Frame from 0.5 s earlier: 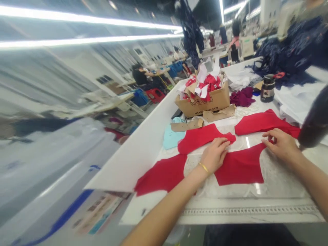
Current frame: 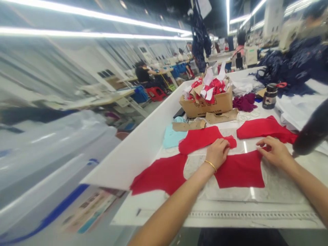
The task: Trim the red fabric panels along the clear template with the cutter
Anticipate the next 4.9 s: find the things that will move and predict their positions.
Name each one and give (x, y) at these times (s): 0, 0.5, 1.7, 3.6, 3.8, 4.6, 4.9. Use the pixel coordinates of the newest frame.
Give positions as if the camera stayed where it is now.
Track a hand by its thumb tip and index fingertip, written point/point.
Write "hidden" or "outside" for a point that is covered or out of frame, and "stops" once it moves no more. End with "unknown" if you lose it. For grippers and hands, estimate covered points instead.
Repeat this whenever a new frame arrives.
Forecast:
black handheld cutter: (313, 131) (313, 131) (313, 131) hidden outside (308, 116) (302, 108)
red fabric panel: (202, 138) (202, 138) (209, 137) (238, 168) (236, 167) (241, 165) (241, 165)
left hand: (227, 147)/(229, 148) (230, 145)/(232, 148) (201, 142)/(206, 144) (250, 177)/(250, 163) (252, 169)/(255, 165) (263, 148)/(262, 149) (263, 147)/(267, 143)
right hand: (258, 146)/(256, 146) (242, 147)/(238, 145) (264, 154)/(262, 158) unknown

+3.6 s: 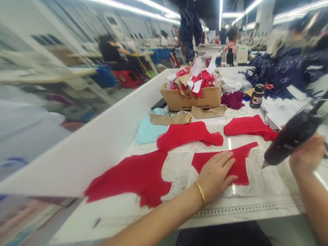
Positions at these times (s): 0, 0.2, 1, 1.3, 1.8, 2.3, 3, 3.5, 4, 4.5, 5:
black handheld cutter: hidden (307, 156) (291, 117) (285, 110) (286, 114) (293, 115) (289, 113) (297, 115) (301, 127) (296, 151) (291, 152)
left hand: (234, 174)/(235, 161) (237, 167)/(240, 163) (248, 146)/(248, 147) (249, 145)/(253, 141) (255, 162)/(255, 151) (256, 166)/(255, 150) (257, 170)/(257, 152) (257, 169)/(257, 153) (241, 186)/(242, 164) (234, 190)/(237, 164) (234, 187)/(236, 163)

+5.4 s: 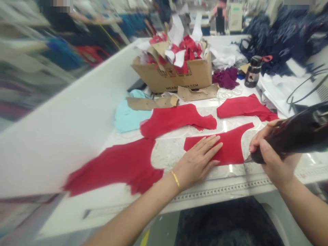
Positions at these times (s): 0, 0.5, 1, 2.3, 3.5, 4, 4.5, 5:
black handheld cutter: (295, 133) (247, 134) (222, 136) (237, 144) (248, 131) (244, 143) (239, 129) (198, 99)
left hand: (217, 159)/(224, 144) (191, 158)/(206, 148) (195, 160)/(208, 151) (185, 155)/(198, 150) (174, 164)/(191, 153) (176, 164)/(193, 154) (176, 164)/(193, 154) (179, 166)/(194, 158)
right hand: (253, 139)/(266, 126) (211, 146)/(222, 131) (187, 150)/(195, 132) (214, 143)/(224, 133) (226, 133)/(237, 121) (232, 137)/(242, 125) (225, 123)/(235, 113) (172, 109)/(182, 100)

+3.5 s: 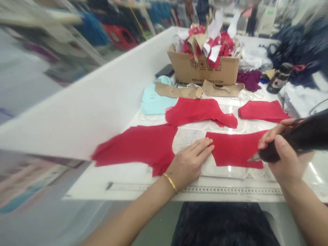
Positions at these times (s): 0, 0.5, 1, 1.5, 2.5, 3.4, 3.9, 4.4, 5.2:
black handheld cutter: (298, 137) (292, 147) (287, 133) (245, 97) (232, 102) (240, 113) (245, 125) (255, 105) (264, 100)
left hand: (197, 155)/(213, 147) (198, 155)/(214, 149) (198, 155)/(216, 149) (201, 158)/(215, 152) (211, 163)/(217, 160) (211, 168)/(217, 167) (196, 158)/(206, 158) (203, 163)/(217, 158) (203, 163)/(217, 156)
right hand: (272, 135)/(282, 125) (278, 140)/(289, 130) (271, 125)/(283, 117) (216, 102)/(226, 95) (202, 111)/(211, 101) (210, 121)/(217, 113) (216, 133)/(224, 120) (229, 110)/(237, 102) (237, 103)/(246, 98)

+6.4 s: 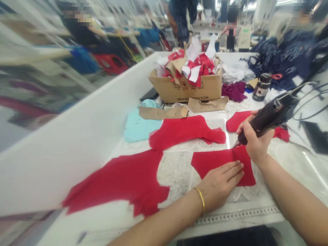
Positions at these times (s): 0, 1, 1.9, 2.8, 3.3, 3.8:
black handheld cutter: (268, 118) (276, 116) (284, 110) (289, 105) (274, 102) (302, 112)
left hand: (233, 180)/(244, 172) (230, 180)/(243, 174) (229, 179)/(245, 176) (215, 162)/(225, 156) unknown
right hand: (241, 122)/(247, 121) (252, 118)/(258, 120) (261, 113)/(269, 112) (275, 108)/(281, 109) (264, 108)/(279, 102) (281, 130)/outside

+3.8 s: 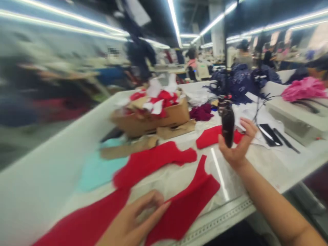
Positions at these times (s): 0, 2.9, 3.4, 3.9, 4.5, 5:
black handheld cutter: (227, 123) (238, 124) stops
red fabric panel: (211, 137) hidden (214, 138) (205, 169) (192, 181) (195, 184)

